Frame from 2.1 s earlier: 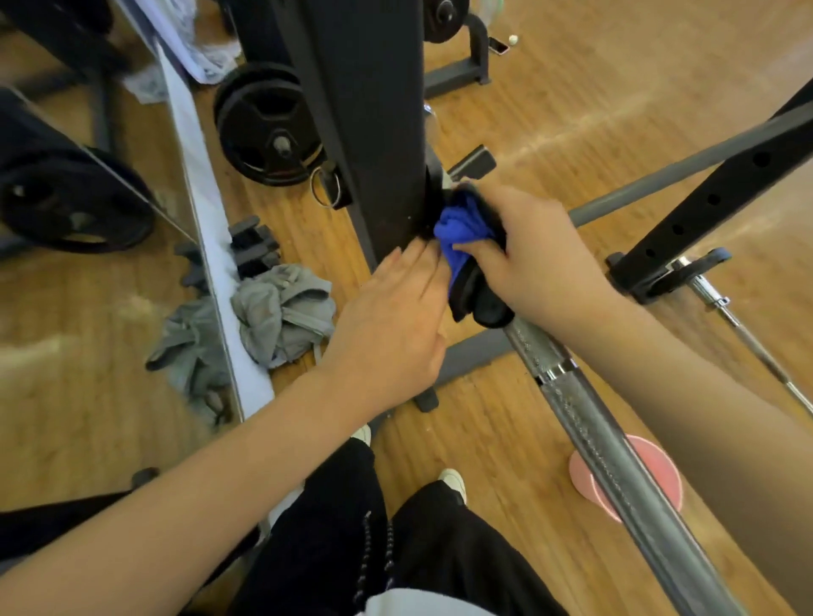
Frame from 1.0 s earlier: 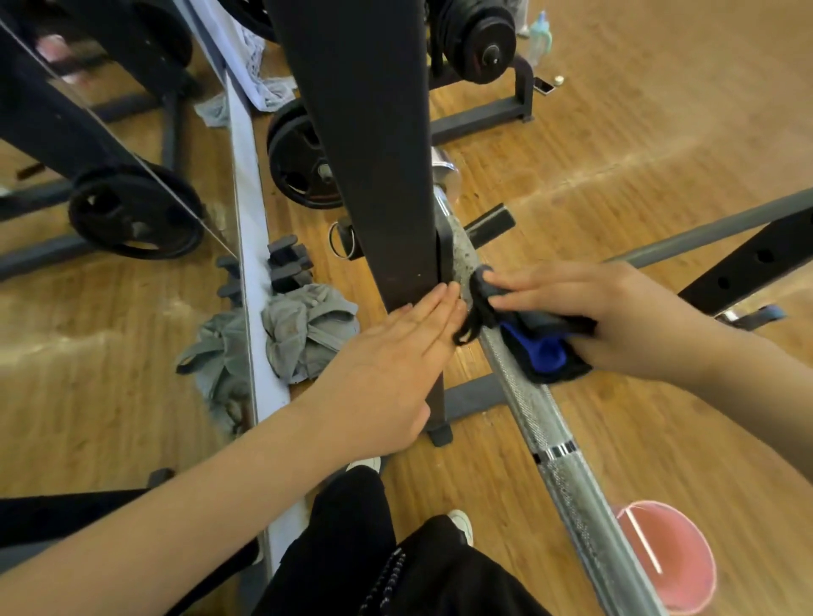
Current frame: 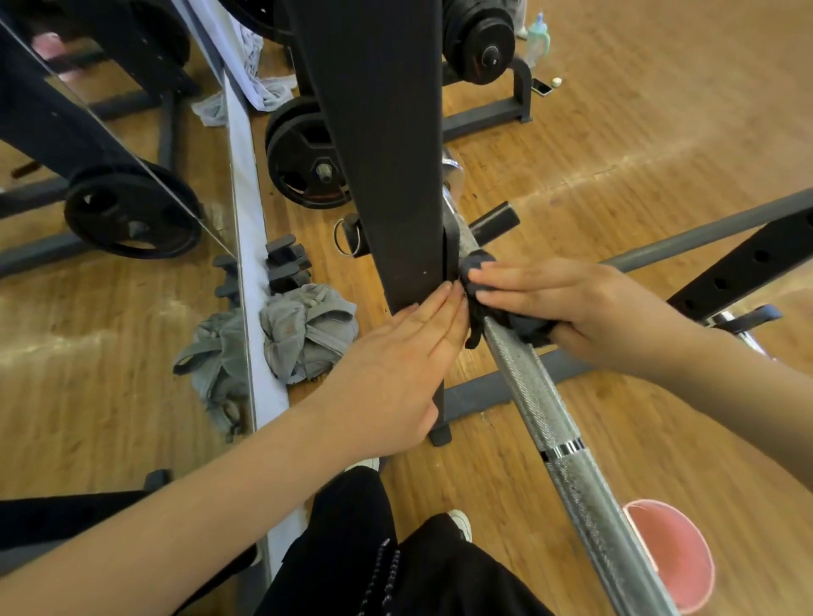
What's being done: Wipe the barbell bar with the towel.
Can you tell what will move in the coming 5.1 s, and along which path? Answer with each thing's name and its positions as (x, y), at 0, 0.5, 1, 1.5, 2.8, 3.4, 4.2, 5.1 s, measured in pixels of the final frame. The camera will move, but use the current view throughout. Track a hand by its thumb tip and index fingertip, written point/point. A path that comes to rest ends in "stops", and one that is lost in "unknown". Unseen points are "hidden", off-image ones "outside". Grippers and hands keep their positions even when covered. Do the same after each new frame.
blue and black towel: (503, 305) (511, 321) (512, 343) (504, 322) (480, 316) (494, 345) (524, 342) (541, 433)
left hand: (412, 398)/(448, 304) (416, 386)/(451, 304) (430, 367)/(442, 320) (424, 378)/(436, 331) (432, 372)/(449, 318) (433, 362)/(460, 336) (426, 340)/(479, 339) (434, 372)/(510, 321)
right hand: (537, 300)/(475, 284) (566, 330)/(489, 294) (561, 353)/(484, 337) (558, 323)/(470, 334) (481, 299)/(449, 253) (478, 344)/(501, 257) (537, 353)/(552, 314) (539, 486)/(557, 431)

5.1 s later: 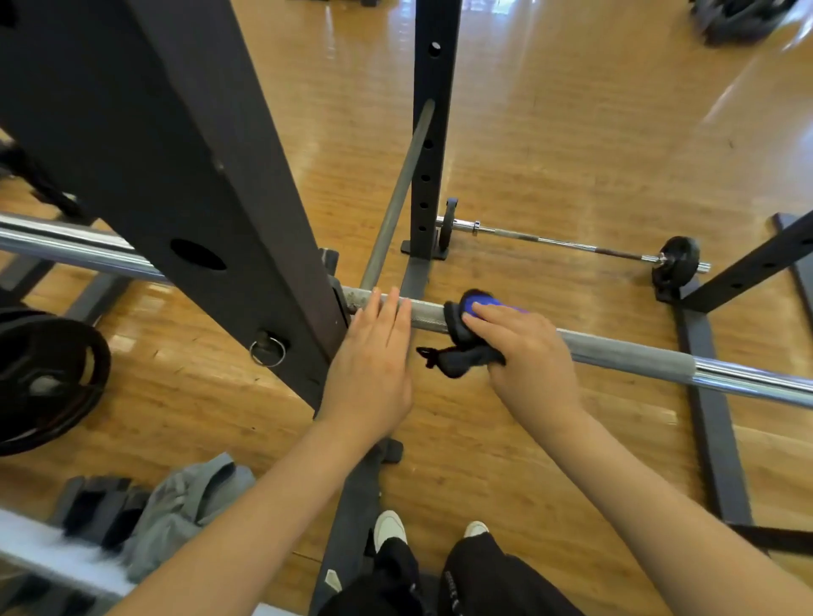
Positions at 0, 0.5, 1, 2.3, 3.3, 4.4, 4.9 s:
blue and black towel: (467, 333) (499, 339) (481, 324) (494, 335) (411, 319) (361, 307) (422, 324)
left hand: (390, 371)/(397, 302) (396, 369)/(413, 307) (405, 324)/(427, 267) (404, 303)/(445, 246) (368, 401)/(361, 332) (404, 397)/(389, 328) (399, 358)/(393, 290)
right hand: (492, 354)/(472, 324) (471, 350)/(492, 311) (463, 331)/(467, 305) (499, 338)/(488, 310) (429, 324)/(416, 312) (371, 304)/(362, 295) (417, 384)/(431, 303)

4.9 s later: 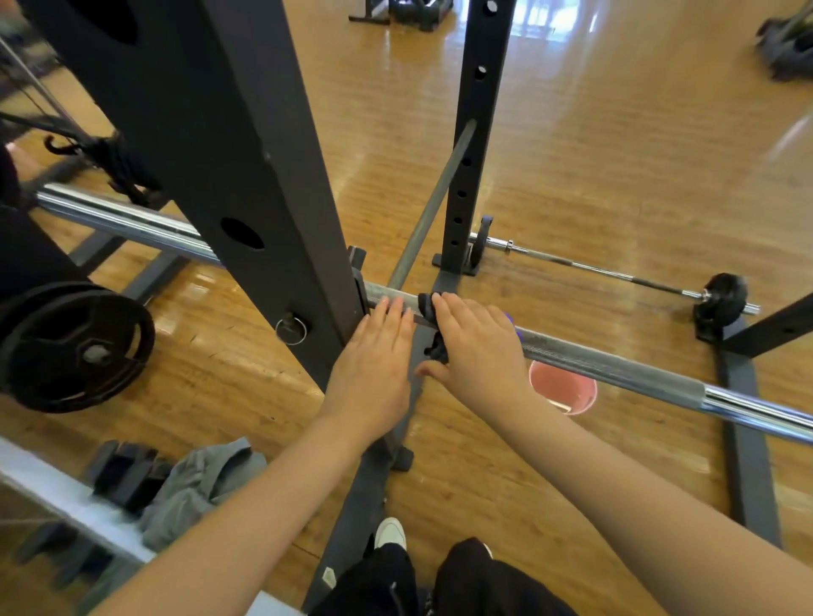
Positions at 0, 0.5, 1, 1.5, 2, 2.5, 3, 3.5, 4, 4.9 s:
blue and black towel: (436, 324) (462, 330) (449, 321) (555, 359) (500, 339) (602, 373) (653, 388) (663, 399) (714, 411) outside
left hand: (409, 351)/(410, 287) (395, 351)/(397, 286) (405, 327)/(408, 266) (404, 339)/(406, 274) (470, 346)/(479, 279) (556, 356)/(565, 292) (576, 381)/(582, 295) (568, 372)/(584, 301) (627, 384)/(620, 313) outside
right hand: (425, 380)/(446, 306) (473, 349)/(469, 308) (430, 325)/(426, 301) (565, 357)/(556, 332) (505, 359)/(498, 324) (608, 374)/(594, 352) (672, 398)/(648, 363) (686, 406)/(666, 371) (713, 416)/(716, 389) outside

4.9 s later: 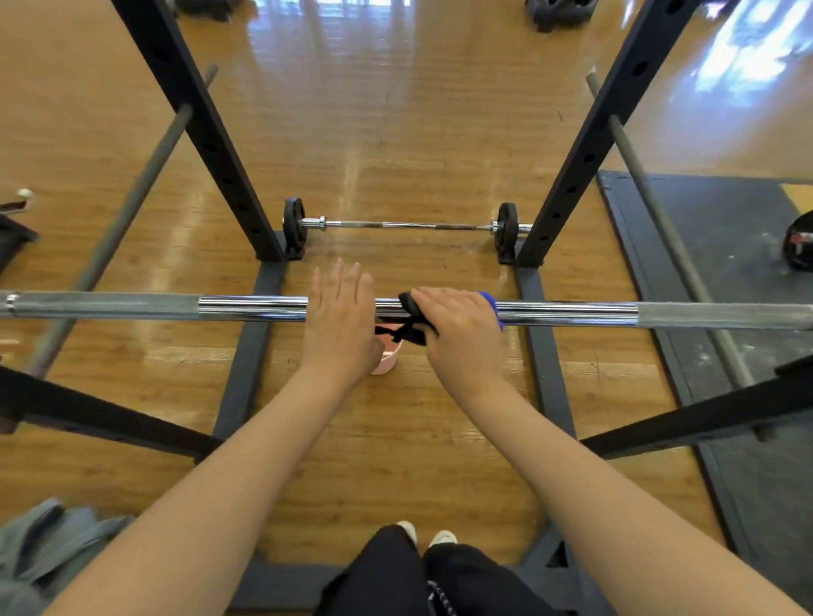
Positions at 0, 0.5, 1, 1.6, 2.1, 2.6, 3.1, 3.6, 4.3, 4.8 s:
blue and black towel: (426, 315) (503, 319) (517, 315) (589, 320) (581, 325) (572, 307) (649, 297) (646, 317) (664, 323) (648, 317)
left hand: (379, 329)/(366, 264) (382, 328)/(360, 276) (421, 319)/(401, 265) (513, 331)/(478, 272) (514, 331)/(478, 276) (499, 350)/(475, 293) (504, 341)/(475, 283) (568, 305)/(591, 254) (593, 307)/(614, 255) (570, 308)/(595, 262)
right hand: (423, 316)/(415, 297) (499, 323)/(498, 293) (527, 318)/(514, 294) (593, 361)/(588, 297) (579, 348)/(570, 297) (578, 277)/(565, 258) (635, 305)/(648, 253) (652, 328)/(655, 295) (676, 334)/(675, 301) (654, 333)/(661, 293)

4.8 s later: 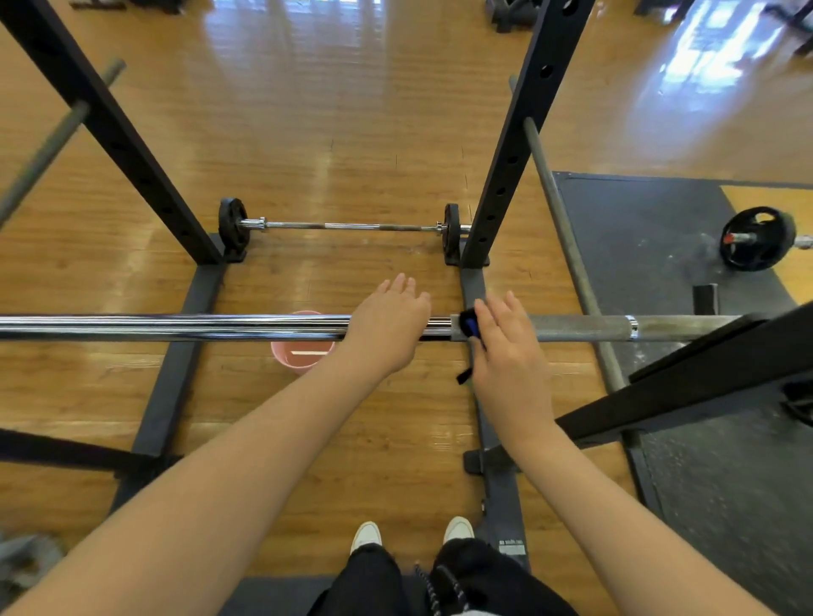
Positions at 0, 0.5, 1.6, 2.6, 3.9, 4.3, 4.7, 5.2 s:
blue and black towel: (471, 329) (456, 328) (444, 335) (485, 342) (461, 340) (486, 338) (485, 332) (444, 337)
left hand: (401, 319)/(429, 272) (399, 325)/(419, 285) (407, 316)/(437, 262) (403, 324)/(429, 279) (405, 325)/(439, 278) (405, 335)/(425, 280) (406, 322)/(422, 290) (443, 325)/(435, 282)
right hand: (478, 345)/(481, 304) (468, 350)/(466, 308) (455, 359)/(448, 318) (494, 355)/(487, 324) (475, 348)/(465, 318) (493, 358)/(490, 322) (493, 348)/(492, 312) (456, 354)/(445, 319)

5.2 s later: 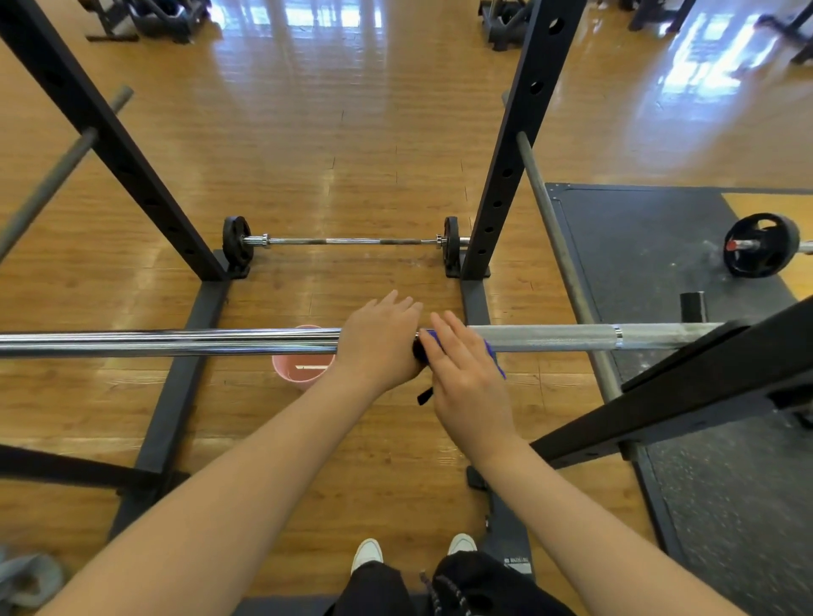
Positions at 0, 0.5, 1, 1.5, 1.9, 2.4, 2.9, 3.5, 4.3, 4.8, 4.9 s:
blue and black towel: (429, 348) (436, 344) (481, 345) (493, 346) (510, 342) (508, 338) (481, 333) (472, 341) (474, 335) (482, 334) (500, 338)
left hand: (428, 337)/(421, 294) (402, 336)/(430, 305) (410, 342)/(428, 289) (398, 343)/(416, 296) (419, 341)/(434, 324) (429, 334)/(450, 293) (455, 345)/(458, 282) (453, 341)/(458, 284) (441, 329)/(456, 283) (447, 344)/(455, 286) (456, 346)/(457, 285)
right hand: (441, 365)/(429, 330) (449, 366)/(440, 326) (491, 359)/(485, 329) (501, 365)/(497, 329) (510, 349)/(510, 317) (514, 353)/(517, 320) (489, 341)/(486, 316) (488, 354)/(478, 325) (486, 348)/(476, 323) (492, 352)/(483, 320) (517, 354)/(505, 324)

